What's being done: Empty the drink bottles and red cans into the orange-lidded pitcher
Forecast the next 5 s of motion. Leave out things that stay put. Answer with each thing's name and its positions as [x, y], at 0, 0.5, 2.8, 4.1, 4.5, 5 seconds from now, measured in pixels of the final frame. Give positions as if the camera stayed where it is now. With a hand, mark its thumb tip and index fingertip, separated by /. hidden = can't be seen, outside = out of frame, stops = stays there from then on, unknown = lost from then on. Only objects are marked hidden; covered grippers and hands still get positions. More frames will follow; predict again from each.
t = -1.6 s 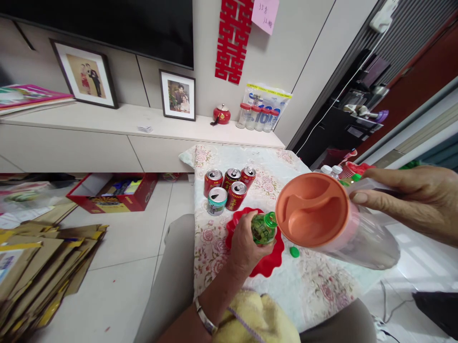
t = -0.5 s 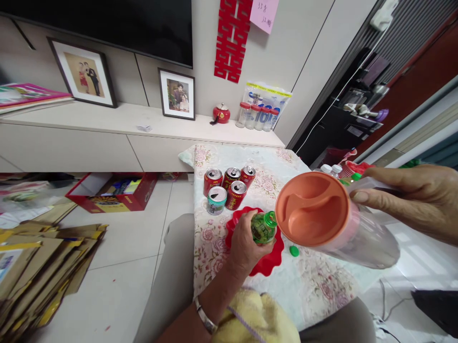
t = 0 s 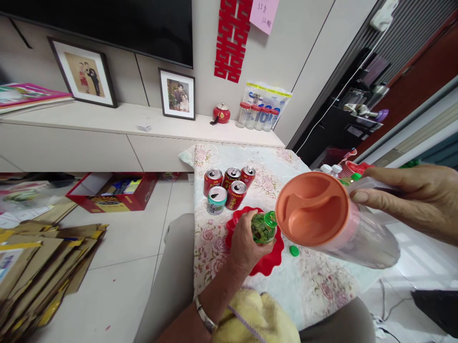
green bottle cap: [294, 251] [294, 251] [294, 251] [297, 251] [301, 248] [274, 216]
right hand: [357, 198]/[373, 210] [353, 205]/[347, 201] unknown

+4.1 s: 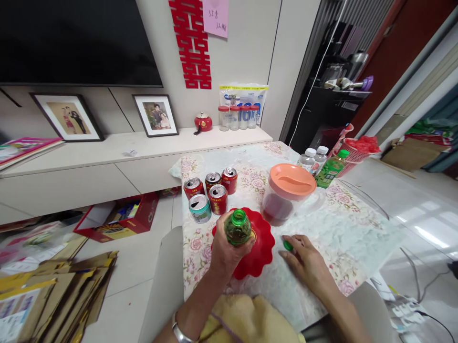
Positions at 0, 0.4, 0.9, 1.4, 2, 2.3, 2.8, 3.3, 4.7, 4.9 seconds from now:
green bottle cap: [288, 245] [285, 241] [231, 216] [237, 215] [237, 215] [233, 218] [231, 219] [236, 215] [233, 217] [230, 217]
right hand: [285, 248]/[284, 239] [282, 240]/[278, 235] [240, 217]/[233, 222] [236, 219]/[239, 218] [238, 217]/[233, 213] [240, 216]/[234, 220] [244, 217]/[232, 216] [239, 217]/[239, 218] [237, 221]/[228, 191] [242, 221]/[227, 192]

